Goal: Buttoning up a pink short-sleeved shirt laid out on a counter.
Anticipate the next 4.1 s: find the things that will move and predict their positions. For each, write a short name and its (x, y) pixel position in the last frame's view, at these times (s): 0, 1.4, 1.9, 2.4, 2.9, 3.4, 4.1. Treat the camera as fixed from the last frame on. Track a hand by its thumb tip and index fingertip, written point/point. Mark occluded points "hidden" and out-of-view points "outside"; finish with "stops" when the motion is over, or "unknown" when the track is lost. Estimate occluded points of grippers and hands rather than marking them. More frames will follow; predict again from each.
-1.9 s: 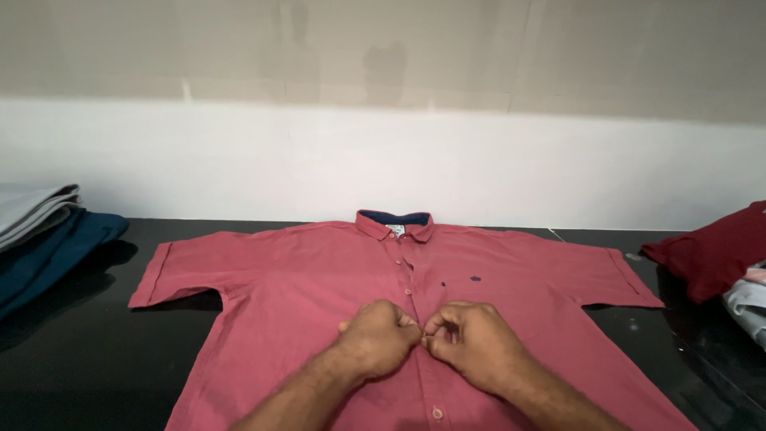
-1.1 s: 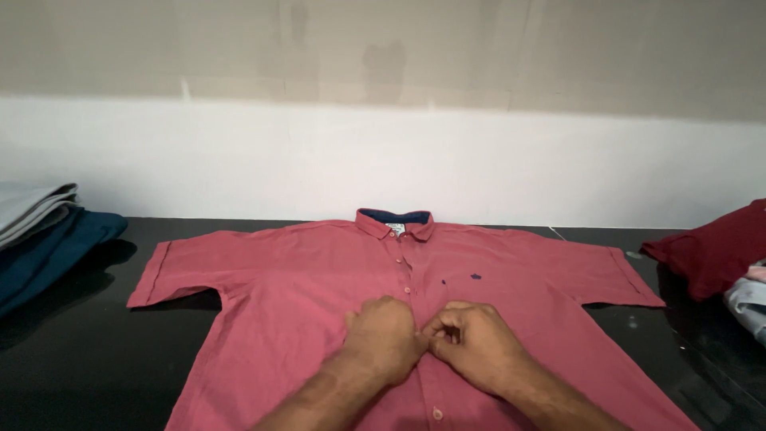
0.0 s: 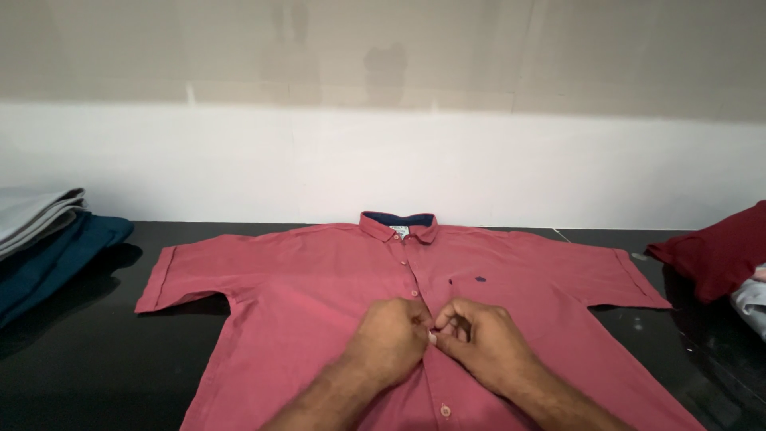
left hand: (426, 329)/(427, 330) (427, 336)/(418, 336) (422, 342)/(418, 341) (424, 333)/(419, 332) (416, 370)/(420, 345) (416, 339)/(423, 341) (406, 335)/(384, 311)
right hand: (436, 339)/(441, 330) (437, 340)/(432, 328) (438, 345)/(435, 330) (437, 342)/(433, 327) (435, 346)/(432, 333) (437, 345)/(431, 334) (468, 310)/(471, 285)

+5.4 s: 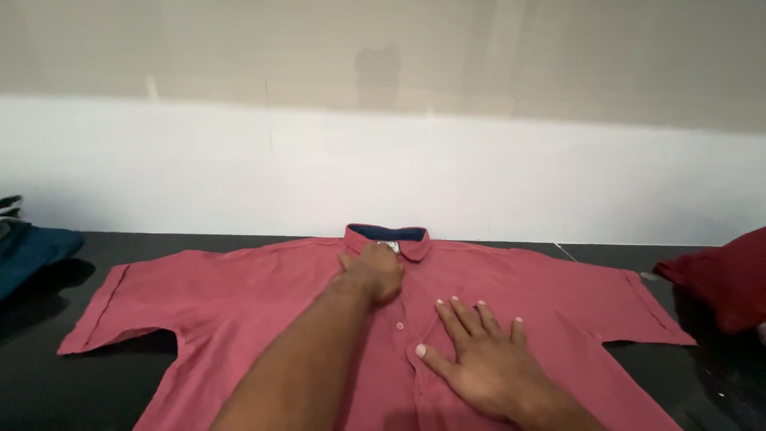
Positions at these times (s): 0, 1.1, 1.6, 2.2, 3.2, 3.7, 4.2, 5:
pink short-sleeved shirt: (402, 357) (403, 354) (401, 357) (402, 357) (415, 363) (417, 362) (417, 357) (411, 400)
left hand: (396, 267)/(388, 261) (402, 274)/(402, 258) (397, 274)/(392, 266) (401, 276)/(393, 256) (290, 307)/(260, 285) (297, 301)/(266, 279) (295, 299)/(261, 279) outside/(411, 430)
right hand: (421, 351)/(445, 302) (424, 351)/(445, 307) (424, 355)/(443, 308) (425, 351)/(439, 309) (438, 348)/(449, 307) (437, 344)/(446, 302) (434, 336)/(445, 297) (442, 430)/(450, 362)

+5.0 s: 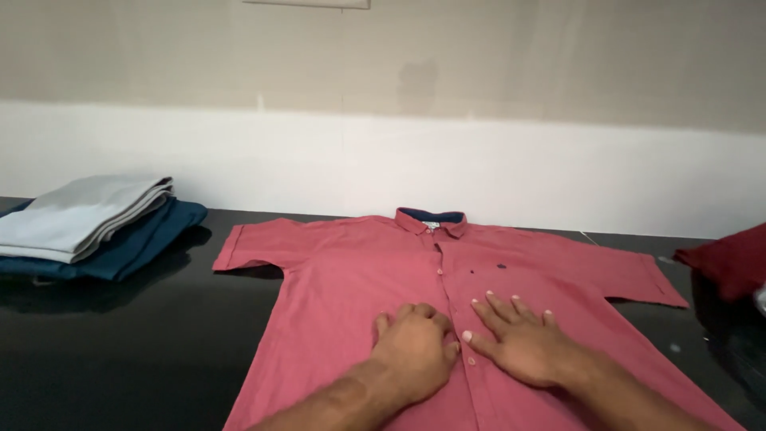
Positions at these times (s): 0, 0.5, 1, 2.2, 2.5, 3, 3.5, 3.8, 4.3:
left hand: (453, 348)/(444, 334) (474, 381)/(449, 374) (468, 375)/(458, 367) (468, 373)/(456, 373) (463, 376)/(453, 374) (461, 362)/(449, 354) (475, 365)/(460, 363) (476, 365)/(459, 358) (457, 353)/(464, 353)
right hand: (468, 338)/(478, 300) (474, 346)/(481, 307) (477, 341)/(483, 310) (489, 342)/(491, 312) (489, 343)/(489, 312) (487, 342)/(485, 316) (487, 359)/(492, 351) (489, 363)/(487, 358) (486, 366)/(486, 359)

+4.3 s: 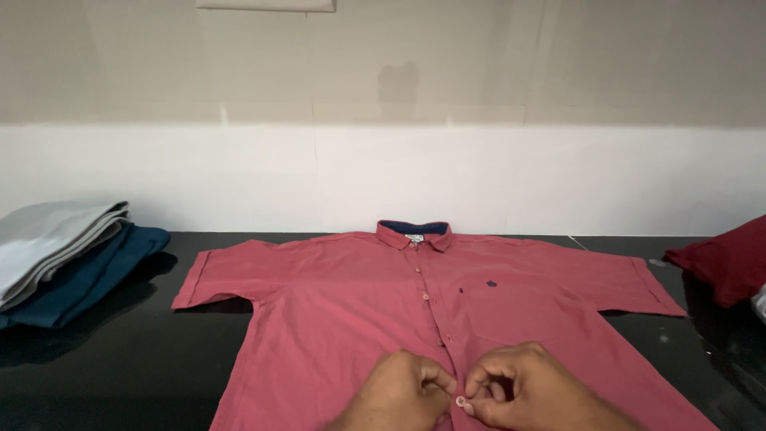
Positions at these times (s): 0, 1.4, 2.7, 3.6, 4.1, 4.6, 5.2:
left hand: (441, 395)/(449, 393) (451, 391)/(455, 374) (447, 376)/(444, 365) (453, 393)/(444, 372) (463, 381)/(448, 378) (456, 390)/(443, 365) (446, 373)/(445, 361)
right hand: (473, 408)/(473, 399) (469, 399)/(473, 396) (464, 388)/(474, 395) (467, 409)/(447, 372) (469, 399)/(460, 384) (469, 400)/(454, 388) (469, 396)/(468, 389)

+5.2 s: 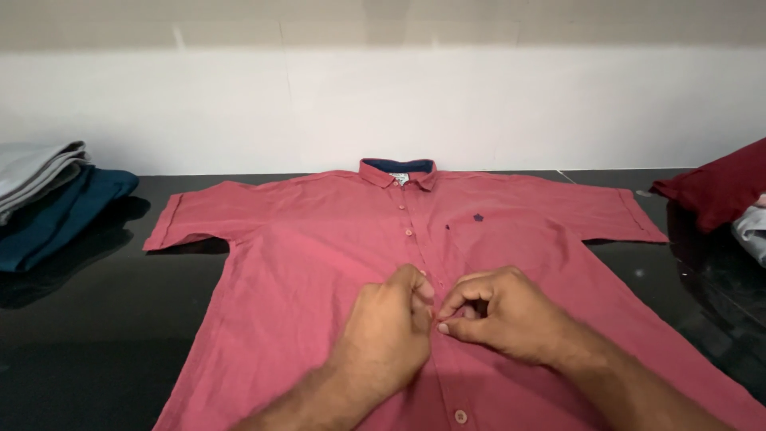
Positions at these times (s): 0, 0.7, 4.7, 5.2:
left hand: (423, 309)/(422, 297) (430, 375)/(429, 326) unknown
right hand: (447, 330)/(446, 324) (455, 315)/(456, 299) (375, 306)/(369, 276) (465, 268)/(473, 239)

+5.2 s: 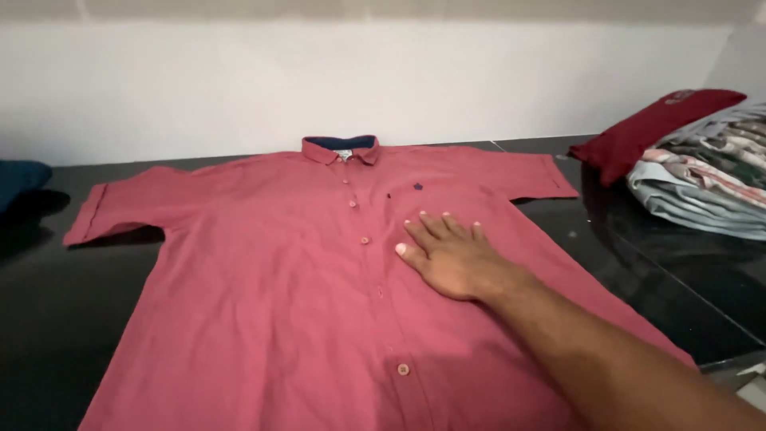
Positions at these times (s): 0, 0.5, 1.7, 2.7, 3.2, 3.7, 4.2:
pink short-sleeved shirt: (365, 251) (355, 253) (348, 265) (351, 248) (347, 252) (347, 253) (345, 246)
right hand: (399, 248)/(408, 219) (393, 252)/(402, 223) (390, 261)/(399, 229) (398, 219)/(405, 205) (372, 195)/(382, 181) (370, 189)/(381, 173) (367, 182)/(382, 169)

